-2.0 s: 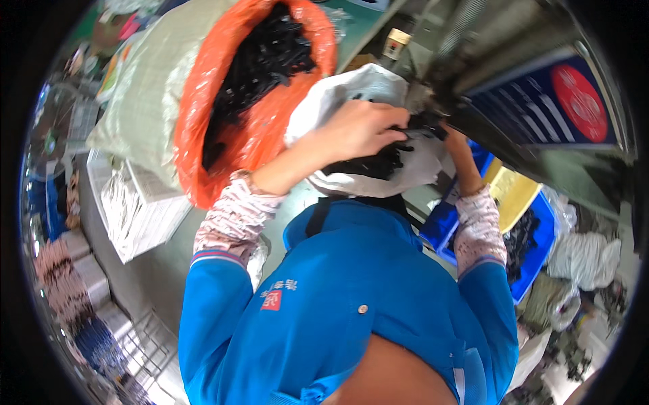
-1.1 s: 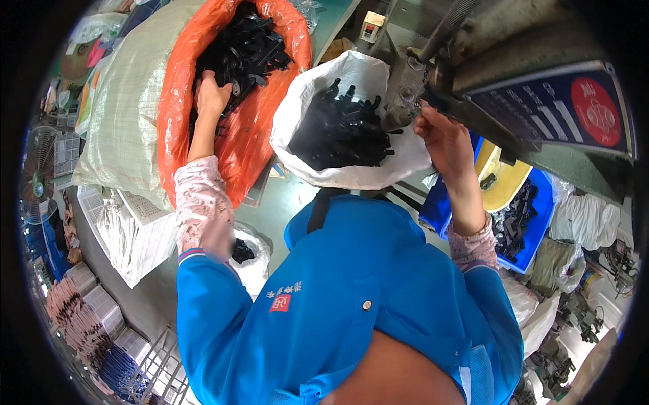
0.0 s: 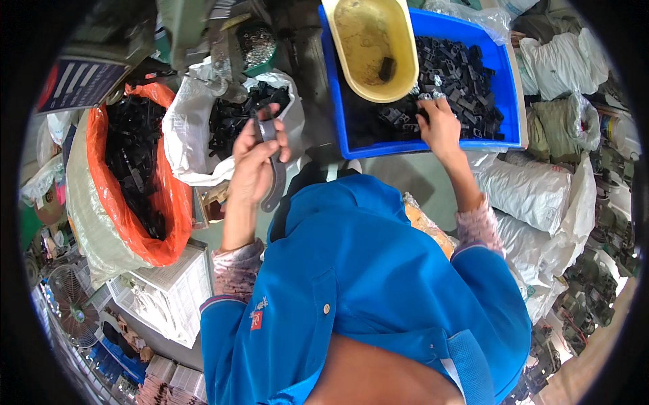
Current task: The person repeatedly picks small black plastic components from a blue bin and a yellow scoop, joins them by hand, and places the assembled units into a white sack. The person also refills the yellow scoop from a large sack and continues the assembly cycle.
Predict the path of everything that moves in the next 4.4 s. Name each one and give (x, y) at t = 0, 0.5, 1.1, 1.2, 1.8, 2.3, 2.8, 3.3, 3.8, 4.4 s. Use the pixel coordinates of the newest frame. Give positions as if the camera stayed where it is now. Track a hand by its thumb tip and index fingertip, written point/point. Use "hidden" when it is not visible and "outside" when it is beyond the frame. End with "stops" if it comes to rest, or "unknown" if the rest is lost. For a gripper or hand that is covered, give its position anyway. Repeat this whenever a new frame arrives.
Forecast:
curved black plastic handle: (272, 162) (377, 141) (369, 153) (367, 153) (378, 146) (403, 123) (407, 115) (405, 115) (391, 124) (382, 149)
small black plastic block: hidden (415, 130) (390, 132) (387, 131) (396, 128) (417, 113) (423, 111) (419, 108) (416, 105) (432, 89)
small metal coil spring: hidden hidden hidden hidden (429, 101) (442, 98) (438, 113) (427, 107) (422, 99) (417, 90)
left hand: (279, 138)/(271, 108) (406, 123)/(400, 113) (384, 131)/(381, 115) (381, 131)/(376, 115) (396, 125)/(394, 112) (429, 109)/(417, 100) (427, 126)/(423, 109) (430, 122)/(420, 100) (406, 98)/(398, 94) (380, 122)/(384, 109)
right hand: (418, 115)/(416, 105) (427, 137)/(419, 120) (428, 92)/(427, 88) (429, 91)/(427, 88) (436, 101)/(433, 98) (450, 101)/(452, 100) (447, 116)/(444, 118) (432, 98)/(427, 102) (428, 109)/(422, 98) (446, 89)/(433, 82)

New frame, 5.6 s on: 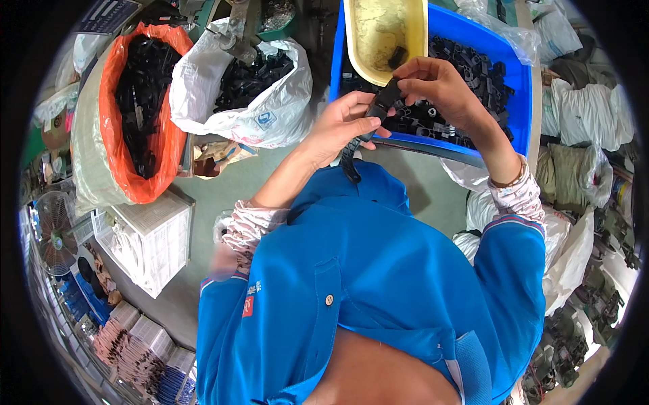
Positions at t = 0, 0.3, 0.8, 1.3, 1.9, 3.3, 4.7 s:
curved black plastic handle: (361, 134) (363, 111) (317, 106) (277, 77) (240, 70) (211, 46) (243, 50)
small black plastic block: (390, 91) (380, 99) hidden hidden hidden hidden hidden
black plastic hinge sleeve: (398, 57) (398, 57) (371, 50) (336, 44) (271, 39) (232, 31) (267, 27)
left hand: (378, 120)/(383, 101) (377, 118)/(370, 99) (332, 114)/(316, 120) (287, 87)/(272, 91) (248, 79)/(235, 85) (213, 60)/(210, 39) (209, 61)/(206, 54)
right hand: (400, 85)/(393, 78) (392, 105)/(384, 101) (399, 54)/(392, 51) (334, 59)/(331, 43) (286, 19)/(279, 32) (243, 18)/(237, 17) (298, 15)/(291, 4)

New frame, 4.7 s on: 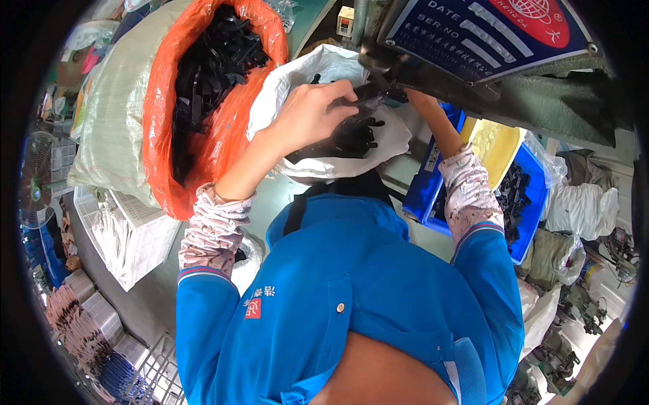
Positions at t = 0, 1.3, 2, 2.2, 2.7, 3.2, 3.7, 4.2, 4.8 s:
yellow plastic scoop: (491, 150) (484, 140) (291, 244) (251, 250) (215, 243) (225, 246) stops
white printed woven sack: (247, 261) (247, 261) (247, 261) (247, 261) (247, 261) (246, 266) (230, 273) (218, 273) (219, 274)
left hand: (351, 112)/(349, 100) (341, 238)/(344, 234) (276, 290)/(277, 286) (257, 295)/(257, 291) (255, 267)/(264, 271) (258, 261)/(259, 261) (245, 267)/(244, 263) (240, 269)/(241, 266) (249, 284)/(245, 280)
right hand: (399, 80)/(398, 65) (478, 118)/(467, 104) (318, 226)/(311, 218) (264, 234)/(263, 228) (227, 236)/(221, 238) (237, 239)/(230, 238) (238, 239)/(230, 243) (235, 246)/(230, 249) (232, 235)/(228, 238)

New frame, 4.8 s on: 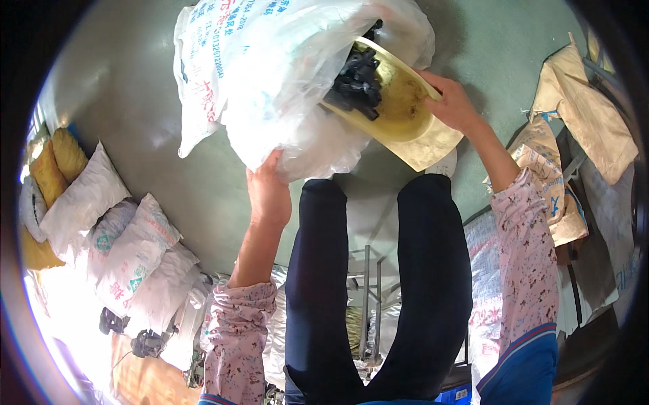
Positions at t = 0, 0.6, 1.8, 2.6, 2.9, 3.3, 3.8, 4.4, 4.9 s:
yellow plastic scoop: (390, 101) (460, 209) outside outside stops
white printed woven sack: (289, 76) (407, 328) stops
batch of black plastic sleeves: (356, 81) (454, 174) outside (449, 404) stops
small metal coil spring: hidden hidden hidden hidden hidden hidden (410, 388) (418, 399) outside
left hand: (277, 165)/(281, 142) (310, 251)/(293, 217) outside (448, 397)/(460, 388) (454, 401)/(462, 396) (429, 402)/(431, 399) (412, 388)/(416, 385) outside outside
right hand: (419, 96)/(402, 68) (484, 223)/(491, 193) outside (429, 388)/(436, 387) (429, 389)/(431, 387) (414, 389)/(415, 385) (408, 390)/(411, 388) (419, 386)/(421, 385) outside

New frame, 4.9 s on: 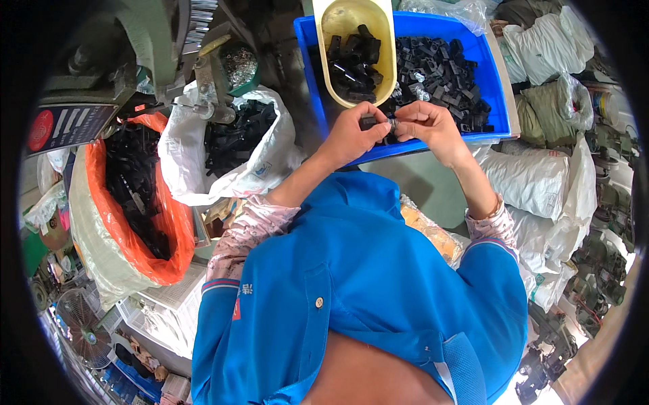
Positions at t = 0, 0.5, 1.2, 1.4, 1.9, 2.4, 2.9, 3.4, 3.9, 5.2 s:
small black plastic block: (370, 123) (370, 120) (347, 124) (299, 117) (236, 149) (232, 160) (235, 154) (224, 162) (198, 178) (202, 173)
small metal coil spring: (392, 124) (387, 122) (368, 102) (346, 102) (250, 144) (245, 160) (223, 164) (215, 171) (191, 186) (193, 177)
left hand: (389, 127)/(385, 124) (381, 120)/(377, 128) (340, 104)/(356, 114) (288, 110)/(305, 104) (227, 153)/(237, 138) (238, 160)/(236, 150) (232, 169)/(212, 153) (219, 179)/(214, 169) (193, 195)/(187, 187) (152, 192)/(145, 191)
right hand: (401, 125)/(397, 117) (390, 131)/(388, 116) (377, 110)/(371, 99) (350, 108)/(345, 96) (260, 145)/(251, 140) (248, 159)/(246, 150) (249, 144)/(242, 141) (234, 154)/(227, 148) (210, 171)/(204, 165) (207, 172)/(204, 163)

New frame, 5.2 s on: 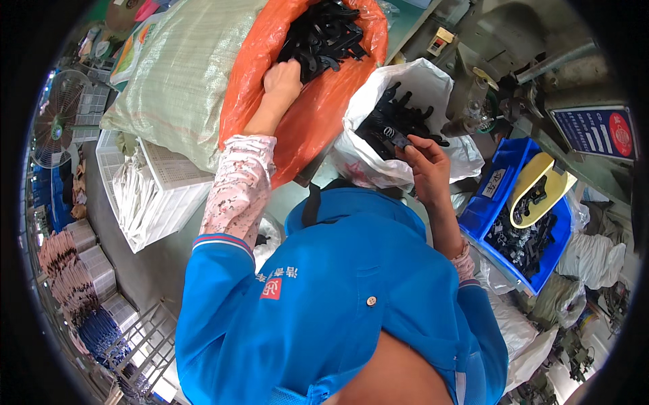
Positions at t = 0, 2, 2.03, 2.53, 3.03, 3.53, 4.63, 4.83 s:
small black plastic block: (401, 141) (480, 184) (480, 183) (478, 187) hidden hidden hidden hidden
small metal coil spring: (388, 133) (471, 175) (470, 175) hidden hidden hidden hidden hidden
curved black plastic handle: hidden (448, 160) (448, 160) (453, 169) (480, 197) (478, 229) (464, 165) (457, 158)
left hand: (295, 81)/(289, 72) (462, 158)/(466, 162) (461, 158)/(466, 162) (464, 168)/(467, 168) (479, 228)/(480, 219) (478, 235)/(475, 229) (462, 178)/(454, 172) (457, 172)/(448, 165)
right hand: (410, 148)/(410, 137) (489, 192)/(489, 185) (488, 192)/(489, 185) (482, 192)/(483, 187) (492, 215)/(496, 215) (510, 230)/(515, 223) (503, 173)/(502, 159) (492, 168)/(492, 153)

